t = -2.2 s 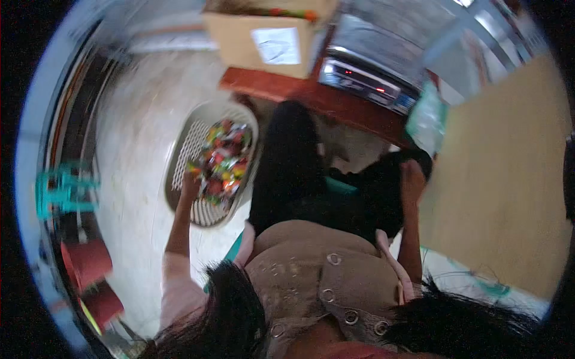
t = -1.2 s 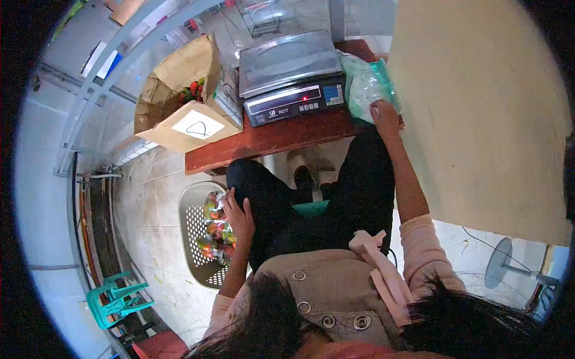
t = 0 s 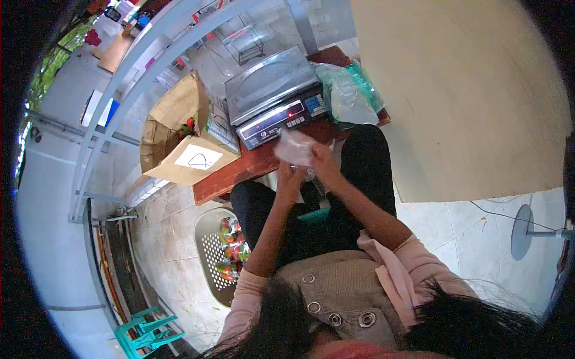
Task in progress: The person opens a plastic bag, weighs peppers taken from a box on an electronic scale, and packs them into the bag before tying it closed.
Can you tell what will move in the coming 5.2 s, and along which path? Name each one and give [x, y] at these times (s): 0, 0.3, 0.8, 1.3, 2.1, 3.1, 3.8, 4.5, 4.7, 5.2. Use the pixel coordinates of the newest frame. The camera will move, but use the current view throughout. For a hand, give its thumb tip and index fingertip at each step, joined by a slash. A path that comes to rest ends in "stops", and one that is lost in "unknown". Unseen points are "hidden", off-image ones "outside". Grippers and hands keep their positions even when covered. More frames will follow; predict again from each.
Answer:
clear plastic bag: [295, 148] [282, 145] [269, 144] [285, 129] [265, 179] [257, 174] [264, 171] [245, 171] stops
left hand: [304, 162]/[299, 151] [276, 161]/[278, 165] [246, 160]/[256, 165] [234, 168]/[242, 163] [236, 171]/[243, 167] [257, 176]/[263, 175] [259, 173]/[262, 170] [243, 175]/[250, 171] [245, 180]/[252, 176] [253, 179]/[258, 173]
right hand: [306, 154]/[302, 149] [320, 143]/[315, 145] [304, 149]/[302, 153] [343, 116]/[338, 123] [286, 177]/[276, 165] [347, 115]/[342, 98] [346, 118]/[344, 107] [346, 296]/[312, 299] [284, 187]/[291, 185] [277, 182]/[276, 169]

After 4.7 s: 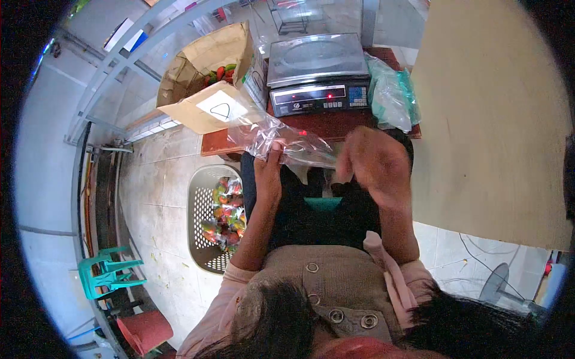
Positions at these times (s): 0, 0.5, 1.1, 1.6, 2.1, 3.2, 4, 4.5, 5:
left hand: [278, 144]/[284, 143] [288, 146]/[293, 142] [286, 145]/[296, 152] [269, 144]/[281, 143] [261, 142]/[275, 148] [264, 144]/[277, 147] [265, 145]/[277, 144] [264, 145]/[278, 152] [259, 145]/[271, 152]
right hand: [350, 166]/[350, 166] [311, 157]/[312, 144] [317, 156]/[318, 137] [332, 153]/[332, 151] [338, 141]/[330, 146] [342, 141]/[338, 142] [351, 135]/[345, 139] [345, 141]/[341, 141] [346, 139]/[333, 144]

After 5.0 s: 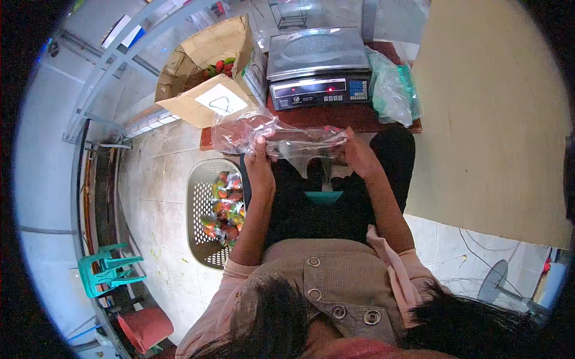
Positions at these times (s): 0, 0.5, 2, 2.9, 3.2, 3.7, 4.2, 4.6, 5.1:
clear plastic bag: [279, 138] [281, 138] [283, 141] [288, 143] [287, 142] [286, 142] [271, 139] [285, 140] [291, 144]
left hand: [259, 138]/[271, 145] [262, 138]/[274, 144] [275, 142]/[285, 144] [285, 148]/[295, 149] [275, 144]/[287, 143] [273, 144]/[284, 146] [250, 133]/[259, 131] [279, 135]/[288, 137] [289, 142]/[295, 143]
right hand: [347, 132]/[334, 137] [339, 140]/[335, 144] [344, 134]/[335, 137] [344, 134]/[340, 135] [341, 134]/[337, 136] [348, 132]/[344, 135] [326, 154]/[327, 158] [335, 106]/[317, 102] [322, 113]/[315, 109]

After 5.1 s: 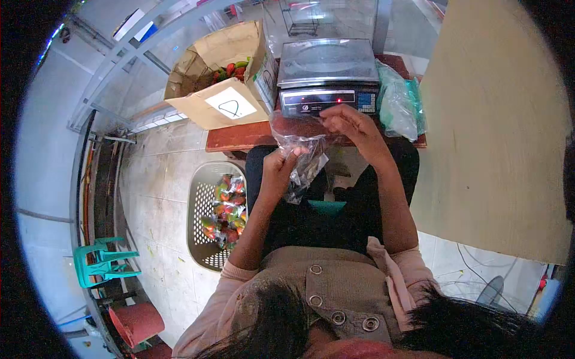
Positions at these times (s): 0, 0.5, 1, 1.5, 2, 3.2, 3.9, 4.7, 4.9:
clear plastic bag: [300, 153] [315, 150] [329, 149] [302, 142] [300, 145] [301, 152] [301, 141] [313, 157] [312, 178]
left hand: [298, 151]/[303, 152] [306, 153]/[310, 156] [319, 159]/[321, 162] [293, 134]/[298, 132] [305, 142]/[307, 141] [283, 143]/[285, 140] [315, 158]/[319, 156] [319, 161]/[316, 160] [318, 166]/[321, 169]
right hand: [333, 124]/[326, 120] [337, 125]/[341, 134] [353, 117]/[343, 125] [324, 151]/[323, 154] [332, 146]/[330, 140] [348, 135]/[347, 143] [333, 139]/[337, 147] [316, 161]/[326, 162] [316, 168]/[328, 169]

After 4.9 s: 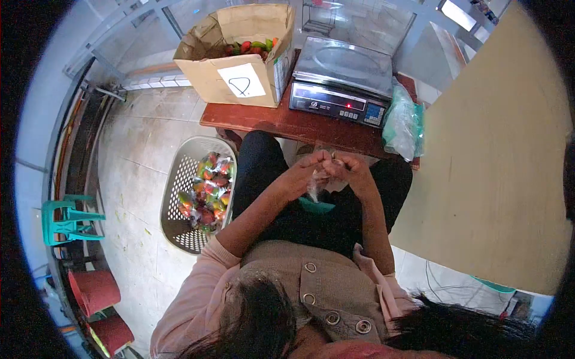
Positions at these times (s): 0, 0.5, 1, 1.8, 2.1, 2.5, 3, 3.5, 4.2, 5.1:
clear plastic bag: [320, 176] [320, 180] [326, 174] [331, 172] [333, 176] [336, 171] [345, 181] [341, 183] [335, 167] [340, 166]
left hand: [330, 165]/[330, 169] [322, 170]/[319, 167] [320, 166]/[319, 164] [325, 160]/[324, 165] [332, 158]/[332, 168] [322, 149]/[323, 164] [334, 161]/[334, 169] [334, 165]/[336, 173] [308, 138]/[317, 144] [333, 161]/[328, 159]
right hand: [326, 166]/[336, 171] [332, 163]/[340, 170] [340, 151]/[345, 162] [344, 154]/[341, 152] [347, 153]/[342, 157] [356, 151]/[352, 155] [356, 158]/[358, 153] [355, 162]/[362, 155] [357, 165]/[357, 165] [352, 164]/[357, 159]

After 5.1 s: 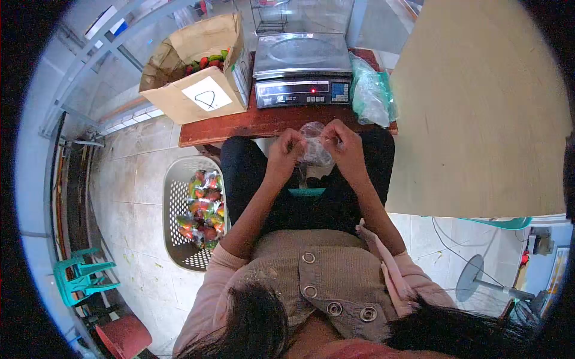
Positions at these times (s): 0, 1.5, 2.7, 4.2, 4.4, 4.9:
clear plastic bag: [314, 146] [304, 143] [295, 138] [304, 124] [321, 137] [319, 139]
left hand: [306, 143]/[302, 143] [290, 136]/[295, 141] [283, 134]/[287, 135] [285, 121]/[281, 115] [311, 120]/[313, 116] [316, 121]/[321, 121]
right hand: [324, 140]/[327, 135] [313, 148]/[311, 144] [311, 145]/[312, 141] [330, 130]/[326, 120] [302, 84]/[300, 70] [220, 46]/[221, 44]

